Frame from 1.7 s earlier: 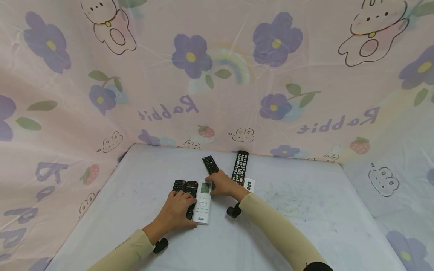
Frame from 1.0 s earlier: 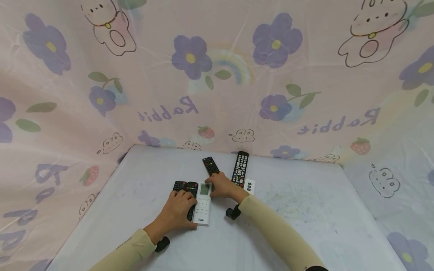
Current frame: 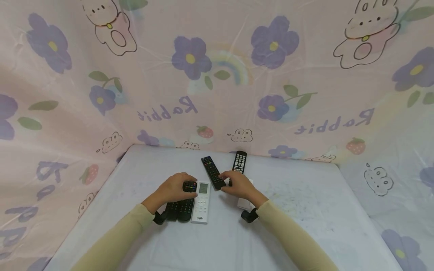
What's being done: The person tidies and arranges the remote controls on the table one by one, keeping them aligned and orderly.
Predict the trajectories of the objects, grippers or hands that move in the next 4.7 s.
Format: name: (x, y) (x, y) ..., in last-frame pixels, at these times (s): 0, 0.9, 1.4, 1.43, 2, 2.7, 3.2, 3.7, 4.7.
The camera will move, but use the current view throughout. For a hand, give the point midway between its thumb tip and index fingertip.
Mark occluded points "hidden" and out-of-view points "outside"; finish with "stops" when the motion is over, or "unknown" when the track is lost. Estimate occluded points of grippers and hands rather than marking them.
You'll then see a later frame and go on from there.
left hand: (198, 189) (200, 169) (203, 164) (203, 164) (204, 163) (205, 164) (204, 164) (205, 162) (208, 163)

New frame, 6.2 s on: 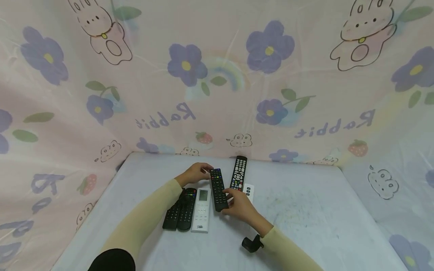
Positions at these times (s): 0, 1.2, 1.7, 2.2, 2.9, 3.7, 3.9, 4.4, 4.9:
slim black remote with dark buttons: (218, 190) (218, 205) (216, 206) stops
left hand: (214, 173) (216, 187) (215, 188) (215, 188) (222, 186) (233, 188) stops
right hand: (223, 203) (218, 222) (217, 223) (216, 223) (228, 214) (247, 173) (248, 169) (250, 166) (249, 165)

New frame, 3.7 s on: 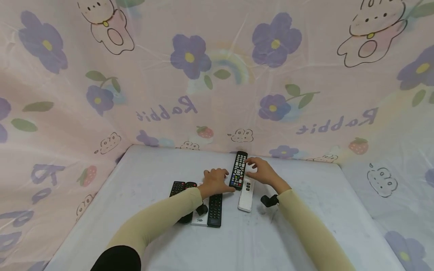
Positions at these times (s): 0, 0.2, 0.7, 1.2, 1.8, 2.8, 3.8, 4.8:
left hand: (233, 183) (234, 184) (234, 184) (234, 183) (233, 183) (236, 182) (233, 176) (228, 174)
right hand: (248, 168) (248, 165) (250, 161) (249, 160) (248, 161) (248, 161) (254, 158) (255, 159)

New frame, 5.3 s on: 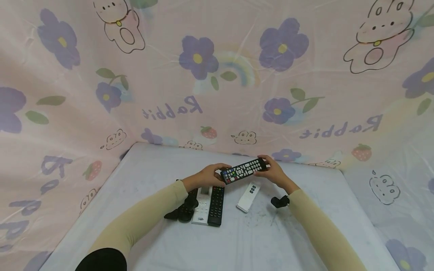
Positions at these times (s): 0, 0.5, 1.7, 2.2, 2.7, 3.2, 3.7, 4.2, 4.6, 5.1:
black remote with white buttons: (243, 170) (243, 170) (235, 182) (235, 186) (235, 189) (234, 196) (232, 201) (231, 202) stops
left hand: (230, 177) (225, 170) (223, 163) (227, 166) (231, 168) (232, 175) (230, 181) (230, 184) stops
right hand: (258, 165) (262, 173) (245, 198) (241, 203) (239, 206) (238, 213) (234, 219) (233, 221) stops

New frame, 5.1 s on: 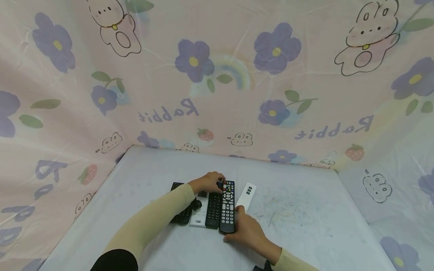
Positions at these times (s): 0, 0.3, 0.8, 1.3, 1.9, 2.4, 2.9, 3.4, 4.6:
black remote with white buttons: (228, 206) (228, 207) (229, 189) stops
left hand: (226, 186) (231, 189) (242, 201) (246, 202) (247, 204) (245, 207) (245, 207) (244, 207) (249, 206)
right hand: (231, 225) (248, 212) (261, 194) (260, 189) (257, 188) (254, 189) (253, 188) (252, 188) (251, 185)

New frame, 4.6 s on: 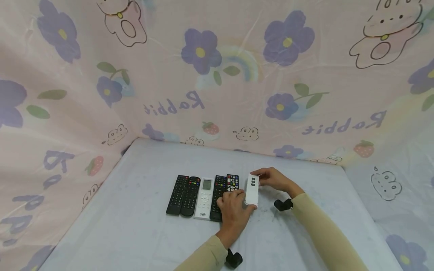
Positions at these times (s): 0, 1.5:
small white remote: (252, 190) (247, 197)

